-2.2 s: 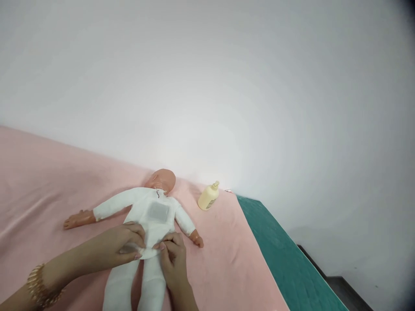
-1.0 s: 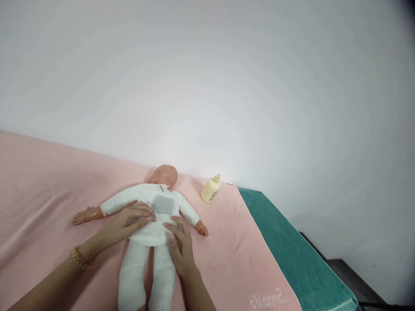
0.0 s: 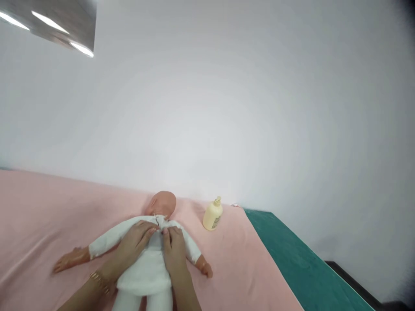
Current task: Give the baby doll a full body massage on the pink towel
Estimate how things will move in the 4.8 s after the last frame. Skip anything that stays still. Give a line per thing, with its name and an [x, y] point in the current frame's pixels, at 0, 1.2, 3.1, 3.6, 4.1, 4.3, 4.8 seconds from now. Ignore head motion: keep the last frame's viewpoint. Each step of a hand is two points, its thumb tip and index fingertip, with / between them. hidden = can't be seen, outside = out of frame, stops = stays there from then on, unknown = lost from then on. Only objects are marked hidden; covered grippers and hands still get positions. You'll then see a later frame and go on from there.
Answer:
left hand: [156, 228]/[160, 232] [153, 229]/[158, 222] [138, 292]/[147, 291] [149, 266]/[145, 276] [145, 267]/[148, 275] [147, 258]/[149, 268] [150, 257]/[148, 266]
right hand: [167, 228]/[161, 237] [161, 232]/[159, 224] unknown

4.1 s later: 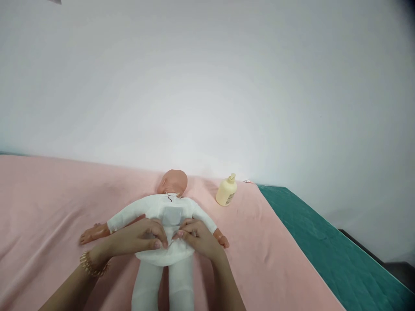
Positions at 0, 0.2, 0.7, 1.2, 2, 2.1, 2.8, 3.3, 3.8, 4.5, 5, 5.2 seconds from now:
left hand: [164, 243]/[168, 249] [164, 234]/[167, 242] [168, 233]/[167, 240] [170, 230]/[167, 238] [166, 215]/[170, 211] [166, 215]/[171, 211] [167, 216]/[170, 208] [168, 216]/[169, 205] [163, 214]/[166, 199] [163, 269]/[174, 261] [161, 245]/[167, 247] [163, 250]/[168, 252]
right hand: [176, 232]/[170, 240] [179, 227]/[171, 236] [179, 224]/[172, 234] [178, 225]/[173, 235] [176, 205]/[173, 214] [178, 206]/[173, 212] [175, 208]/[170, 210] [173, 210]/[169, 203] [182, 216]/[178, 209] [175, 251]/[168, 260] [180, 232]/[174, 240] [177, 237]/[172, 246]

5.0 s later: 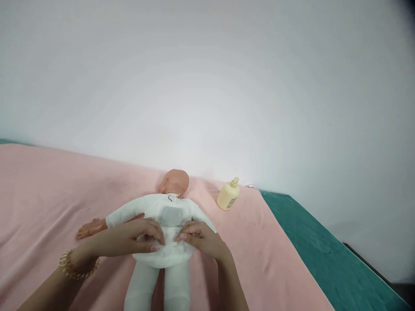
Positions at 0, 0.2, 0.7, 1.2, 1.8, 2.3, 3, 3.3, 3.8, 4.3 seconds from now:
left hand: [159, 247]/[165, 249] [161, 252]/[165, 254] [160, 228]/[165, 231] [163, 208]/[161, 216] [168, 215]/[172, 211] [167, 212]/[170, 203] stops
right hand: [179, 235]/[172, 243] [176, 239]/[169, 248] [179, 227]/[173, 235] [186, 214]/[180, 220] [180, 204]/[174, 213] [177, 206]/[172, 207] [176, 208]/[171, 202] stops

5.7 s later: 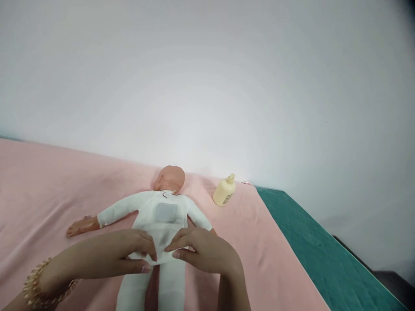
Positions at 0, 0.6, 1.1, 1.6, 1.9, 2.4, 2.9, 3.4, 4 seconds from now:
right hand: [175, 256]/[160, 258] [177, 246]/[163, 263] [175, 238]/[165, 248] [176, 232]/[164, 243] [173, 232]/[164, 242] [181, 223]/[170, 233] [178, 209]/[173, 218] [171, 206]/[167, 210] [170, 206]/[166, 202]

